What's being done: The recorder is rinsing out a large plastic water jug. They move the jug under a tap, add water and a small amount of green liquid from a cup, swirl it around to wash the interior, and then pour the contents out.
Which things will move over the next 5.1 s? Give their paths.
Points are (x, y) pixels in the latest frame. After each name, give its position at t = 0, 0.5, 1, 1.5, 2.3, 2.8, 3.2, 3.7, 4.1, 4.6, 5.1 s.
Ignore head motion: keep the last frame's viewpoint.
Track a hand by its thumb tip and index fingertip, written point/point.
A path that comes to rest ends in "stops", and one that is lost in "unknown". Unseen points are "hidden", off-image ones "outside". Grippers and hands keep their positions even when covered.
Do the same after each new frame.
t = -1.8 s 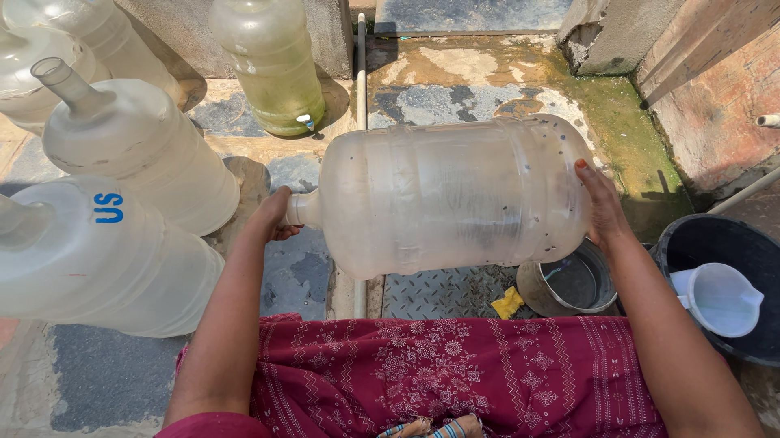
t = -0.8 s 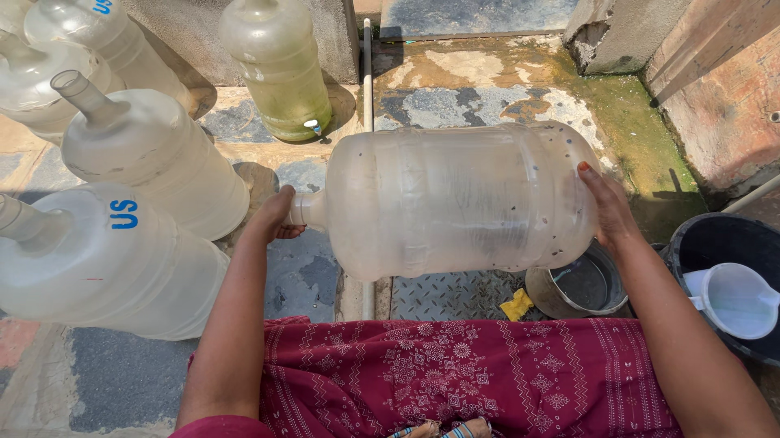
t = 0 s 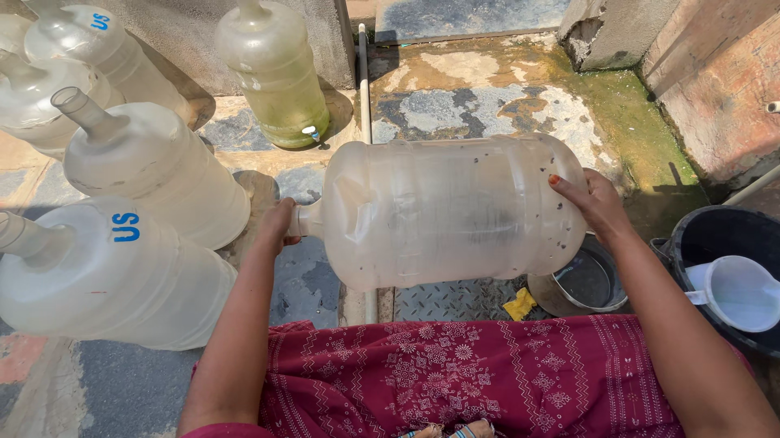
large translucent plastic water jug with pebbles inside: (447, 212) (467, 211) (463, 198) (458, 206) (456, 213) (457, 216) stops
left hand: (292, 202)/(302, 207) (316, 198)/(320, 215) (310, 190)/(311, 204) (308, 193)/(304, 212) (311, 196)/(306, 220) (311, 196)/(305, 218) (312, 197)/(306, 221) (312, 199)/(304, 222) (312, 200)/(305, 225) stops
right hand: (559, 182)/(559, 181) (591, 173)/(578, 162) (588, 173)/(586, 150) (577, 177)/(572, 160) (573, 179)/(568, 172) (570, 181)/(566, 175) (570, 180)/(567, 178) (567, 182)/(567, 180) stops

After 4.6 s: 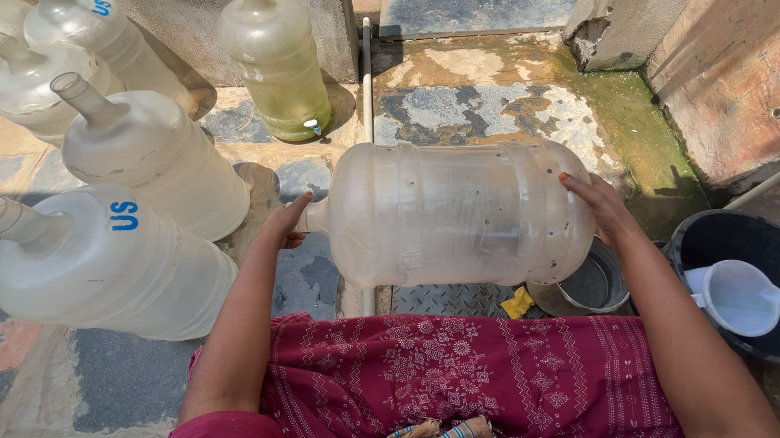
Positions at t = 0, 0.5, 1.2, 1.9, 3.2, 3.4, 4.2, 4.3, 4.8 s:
large translucent plastic water jug with pebbles inside: (455, 214) (455, 215) (452, 216) (452, 214) (451, 171) (466, 147) (452, 174) (445, 206) (469, 143)
left hand: (310, 194)/(306, 220) (310, 195)/(307, 220) (309, 194)/(306, 222) (311, 194)/(308, 222) (270, 164)/(277, 162) (273, 159)/(283, 175) (274, 173)/(295, 191) (286, 188)/(298, 200) (275, 157)/(288, 158)
right hand: (566, 178)/(566, 175) (565, 178)/(567, 176) (562, 177)/(565, 178) (564, 175)/(562, 177) (626, 155)/(580, 144) (655, 139)/(611, 118) (594, 160)/(583, 145) (566, 177)/(567, 169) (689, 136)/(634, 135)

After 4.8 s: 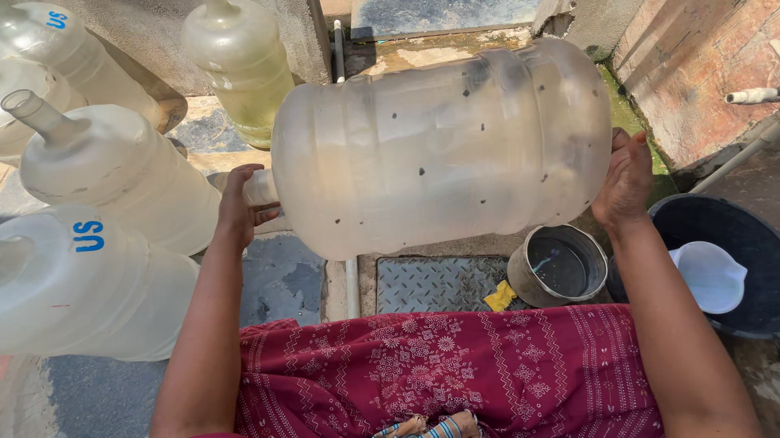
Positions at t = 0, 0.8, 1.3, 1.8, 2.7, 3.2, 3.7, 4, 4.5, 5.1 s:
large translucent plastic water jug with pebbles inside: (436, 151) (428, 197) (425, 207) (428, 210) (422, 169) (426, 184) (435, 217) (434, 209) (435, 217) (437, 219)
left hand: (245, 172)/(260, 172) (270, 197)/(270, 197) (271, 198)/(269, 203) (273, 199)/(275, 206) (246, 184)/(253, 198) (257, 191)/(266, 198) (276, 201)/(283, 208) (275, 202)/(281, 208) (279, 206)/(287, 219) (285, 211)/(292, 229)
right hand: (638, 137)/(591, 137) (554, 165)/(543, 156) (547, 168)/(539, 167) (546, 168)/(533, 171) (566, 161)/(546, 147) (572, 160)/(545, 151) (545, 177)/(541, 178) (548, 171)/(545, 165) (543, 174)/(541, 177) (543, 174)/(538, 180)

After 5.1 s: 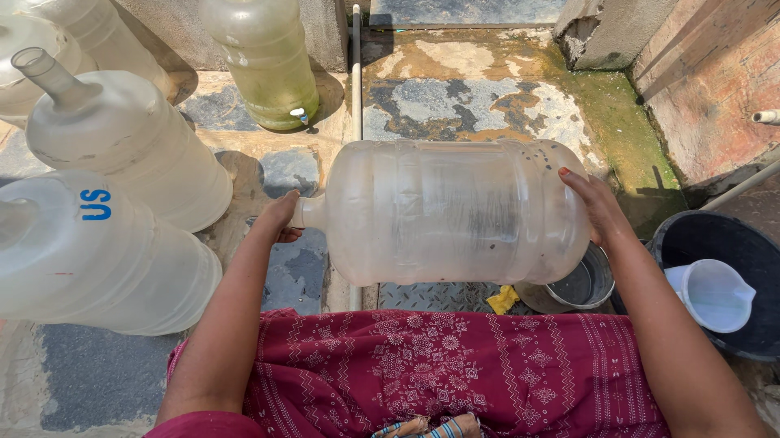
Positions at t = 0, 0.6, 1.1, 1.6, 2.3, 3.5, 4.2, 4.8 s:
large translucent plastic water jug with pebbles inside: (451, 212) (451, 217) (453, 212) (459, 192) (442, 201) (440, 210) stops
left hand: (295, 193)/(301, 211) (297, 199)/(303, 215) (292, 196)/(296, 212) (287, 178)/(292, 196) (276, 182)/(281, 200) (280, 191)/(288, 210) stops
right hand: (566, 173)/(558, 178) (564, 174)/(558, 185) (564, 170)/(557, 179) (594, 170)/(583, 158) (569, 179)/(560, 177) (568, 168)/(556, 174) stops

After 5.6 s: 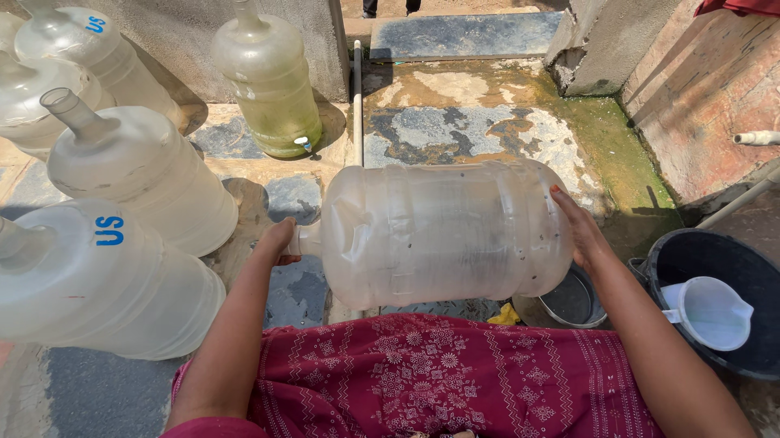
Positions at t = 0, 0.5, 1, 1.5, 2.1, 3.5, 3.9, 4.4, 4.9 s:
large translucent plastic water jug with pebbles inside: (440, 235) (445, 170) (446, 202) (448, 230) (446, 191) (454, 155) (442, 215) (469, 164) (455, 183)
left hand: (292, 220)/(300, 239) (259, 178)/(282, 191) (278, 188)/(288, 207) (290, 205)/(296, 227) (272, 181)/(282, 195) (256, 180)/(264, 169) (283, 198)/(291, 211) (263, 167)/(278, 176) (275, 183)/(279, 183)
right hand: (557, 191)/(549, 196) (620, 175)/(585, 158) (597, 186)/(571, 181) (581, 193)/(571, 194) (615, 181)/(567, 176) (656, 173)/(602, 159) (567, 193)/(553, 197) (658, 183)/(618, 149) (634, 173)/(591, 163)

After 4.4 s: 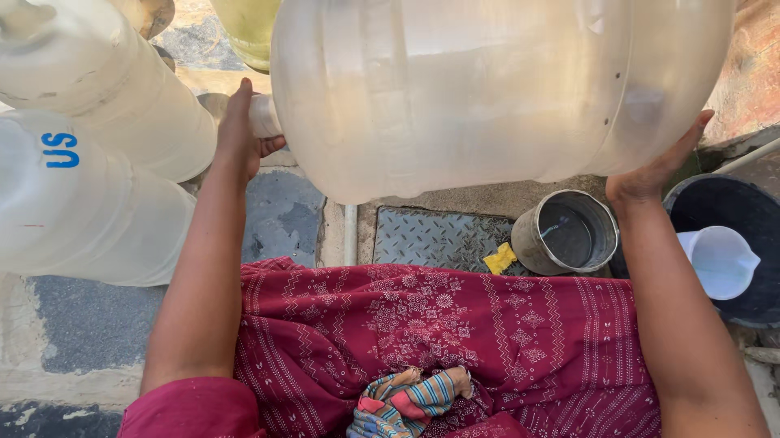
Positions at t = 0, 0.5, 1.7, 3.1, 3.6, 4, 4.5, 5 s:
large translucent plastic water jug with pebbles inside: (487, 83) (469, 107) (408, 154) (433, 71) (417, 109) (470, 40) (418, 144) (471, 58)
left hand: (243, 79)/(263, 92) (258, 100)/(264, 101) (398, 99)/(373, 75) (196, 74)/(238, 38) (269, 94)/(267, 65) (321, 84)/outside (298, 102)/(273, 117) (249, 97)/(244, 25)
right hand: (713, 113)/(669, 70) (686, 100)/(631, 87) (556, 126)/(547, 136) (628, 89)/(616, 80) (592, 131)/(569, 132) (649, 77)/(606, 61) (579, 131)/(560, 159) (692, 71)/(634, 63)

